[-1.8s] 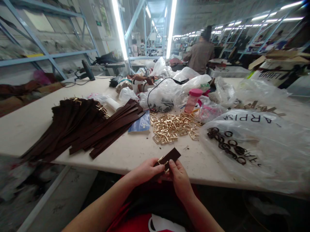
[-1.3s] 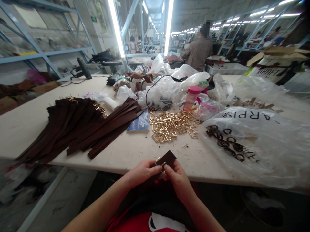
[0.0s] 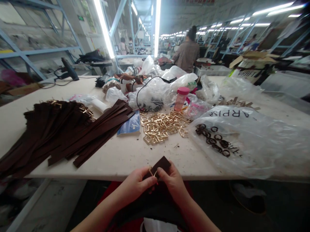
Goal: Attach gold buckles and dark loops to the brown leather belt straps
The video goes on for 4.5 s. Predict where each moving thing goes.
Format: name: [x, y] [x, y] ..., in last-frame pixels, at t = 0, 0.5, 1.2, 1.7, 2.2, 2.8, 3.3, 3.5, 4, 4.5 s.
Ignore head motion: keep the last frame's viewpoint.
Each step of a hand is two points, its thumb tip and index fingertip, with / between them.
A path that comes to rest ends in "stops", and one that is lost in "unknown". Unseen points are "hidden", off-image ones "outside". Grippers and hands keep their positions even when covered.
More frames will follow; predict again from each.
brown leather belt strap: [157, 169] [160, 162] [160, 164] [155, 171] [153, 160] [155, 164] [154, 166] [154, 168] [151, 180] [151, 183]
gold buckle: [153, 174] [157, 163] [159, 164] [156, 172] [154, 159] [157, 163] [153, 165] [155, 166] [160, 170] [160, 167]
dark belt loop: hidden hidden hidden [214, 140] [165, 154] [160, 158] [157, 164] [156, 166] hidden hidden
left hand: [158, 179]/[157, 182] [163, 165]/[159, 170] [161, 165]/[162, 164] [160, 174]/[157, 174] [157, 160]/[156, 160] [159, 163]/[158, 163] [154, 165]/[156, 155] [154, 166]/[156, 157] [151, 180]/[153, 181] [153, 180]/[155, 180]
right hand: [158, 168]/[158, 165] [162, 161]/[159, 157] [167, 165]/[163, 162] [213, 140]/[214, 142] [163, 158]/[166, 158] [160, 158]/[159, 154] [166, 155]/[159, 163] [158, 165]/[157, 164] [157, 175]/[158, 178] [160, 172]/[160, 172]

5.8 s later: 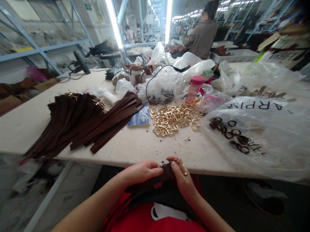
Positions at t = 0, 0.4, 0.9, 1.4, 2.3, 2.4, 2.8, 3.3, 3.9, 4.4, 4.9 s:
brown leather belt strap: [157, 179] [148, 156] [145, 149] [143, 149] stops
gold buckle: [182, 166] [190, 151] hidden hidden [186, 147] stops
brown leather belt strap: hidden hidden [113, 119] [111, 120] [165, 162] [165, 163] [163, 166] [174, 157] [164, 158] [163, 159] [145, 173]
dark belt loop: hidden hidden hidden hidden hidden hidden [227, 130] [193, 139] [175, 140] [168, 149] [169, 151]
left hand: [165, 173]/[164, 180] [146, 155]/[144, 153] [123, 122]/[123, 118] [114, 120]/[114, 120] [174, 160]/[170, 156] [174, 159]/[171, 155] [174, 158]/[173, 155] [180, 157]/[181, 158] [168, 157]/[169, 160] [167, 159]/[166, 161] [154, 150]/[164, 161]
right hand: [172, 164]/[167, 163] [180, 145]/[179, 144] [171, 150]/[170, 141] [177, 145]/[172, 141] [234, 129]/[230, 128] [233, 131]/[230, 130] [227, 134]/[228, 131] [193, 138]/[194, 139] [177, 138]/[178, 136] [170, 146]/[167, 147] [170, 149]/[169, 149]

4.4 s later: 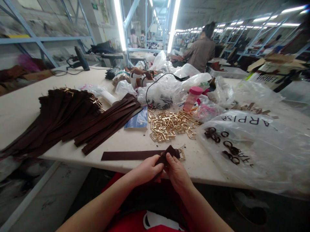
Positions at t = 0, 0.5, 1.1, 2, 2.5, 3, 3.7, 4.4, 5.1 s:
brown leather belt strap: [161, 165] [141, 179] [154, 158] [157, 168] [145, 153] [150, 157] [159, 166] [159, 171] [160, 169]
gold buckle: hidden hidden hidden [190, 129] [157, 153] [159, 167] [166, 160] [169, 160] [160, 169]
left hand: [165, 166]/[164, 168] [153, 155]/[162, 168] [161, 153]/[159, 158] [163, 166]/[162, 169] [157, 155]/[153, 152] [161, 161]/[159, 159] [160, 166]/[162, 170] [160, 176]/[162, 177] [163, 175]/[165, 176]
right hand: [169, 152]/[165, 153] [168, 155]/[167, 155] [183, 146]/[181, 147] [189, 131]/[188, 131] [160, 153]/[158, 156] [160, 164]/[159, 160] [167, 159]/[166, 155] [172, 159]/[171, 156] [168, 164]/[164, 168]

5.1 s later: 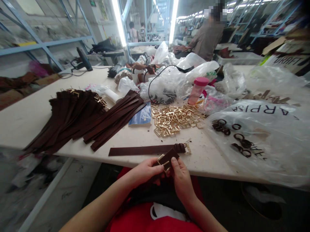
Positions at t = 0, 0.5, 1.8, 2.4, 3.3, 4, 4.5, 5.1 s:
brown leather belt strap: [164, 164] [164, 167] [170, 160] [173, 161] [170, 164] [170, 157] [163, 156] [164, 161]
gold buckle: [164, 163] [164, 167] [166, 157] [170, 160] [170, 164] [170, 158] [163, 156] [164, 162]
dark belt loop: hidden hidden hidden hidden [237, 137] [181, 151] [178, 152] [174, 156]
left hand: [167, 169]/[169, 170] [168, 170]/[168, 173] [176, 160]/[170, 166] [174, 163]/[174, 160] [175, 166]/[172, 166] [171, 158]/[171, 156] [165, 157]/[165, 154] [166, 164]/[167, 162]
right hand: [172, 158]/[168, 162] [172, 161]/[170, 165] [174, 163]/[171, 160] [174, 167]/[172, 158] [240, 138]/[236, 133] [180, 154]/[178, 154] [180, 150]/[176, 155] [175, 153]/[175, 155]

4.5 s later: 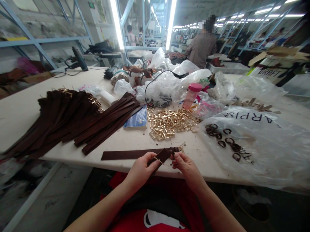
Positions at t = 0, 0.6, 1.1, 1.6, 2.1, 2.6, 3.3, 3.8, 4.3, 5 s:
brown leather belt strap: [158, 160] [159, 166] [157, 165] [159, 168] [158, 175] [159, 171] [158, 177] [157, 180] [154, 186] [149, 190]
gold buckle: [158, 160] [159, 167] [160, 164] [159, 165] [161, 169] [163, 164] [166, 165] [170, 173] [175, 171] [175, 173]
dark belt loop: [172, 157] [169, 160] [163, 160] [163, 164] hidden hidden hidden hidden hidden hidden
left hand: [160, 161]/[160, 159] [160, 168]/[162, 167] [161, 165]/[162, 164] [155, 168]/[156, 157] [158, 172]/[160, 162] [159, 169]/[160, 163] [161, 176]/[160, 172] [162, 181]/[162, 178] [161, 183]/[161, 183] [159, 182]/[162, 186]
right hand: [175, 154]/[171, 159] [170, 158]/[170, 159] [164, 157]/[166, 148] [173, 161]/[167, 159] [163, 173]/[159, 173] [162, 168]/[163, 171] [166, 167]/[164, 166] [160, 176]/[158, 170] [163, 169]/[162, 167] [164, 172]/[163, 168]

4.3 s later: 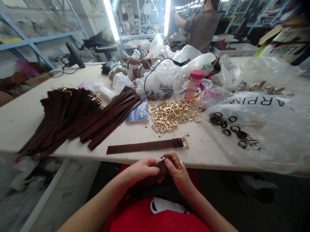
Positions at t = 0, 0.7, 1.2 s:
brown leather belt strap: [157, 175] [153, 180] [157, 181]
left hand: [164, 173]/[164, 172] [162, 172]/[165, 175] [163, 173]/[166, 178]
right hand: [166, 159]/[164, 157] [167, 162]/[166, 159] [169, 166]/[162, 161]

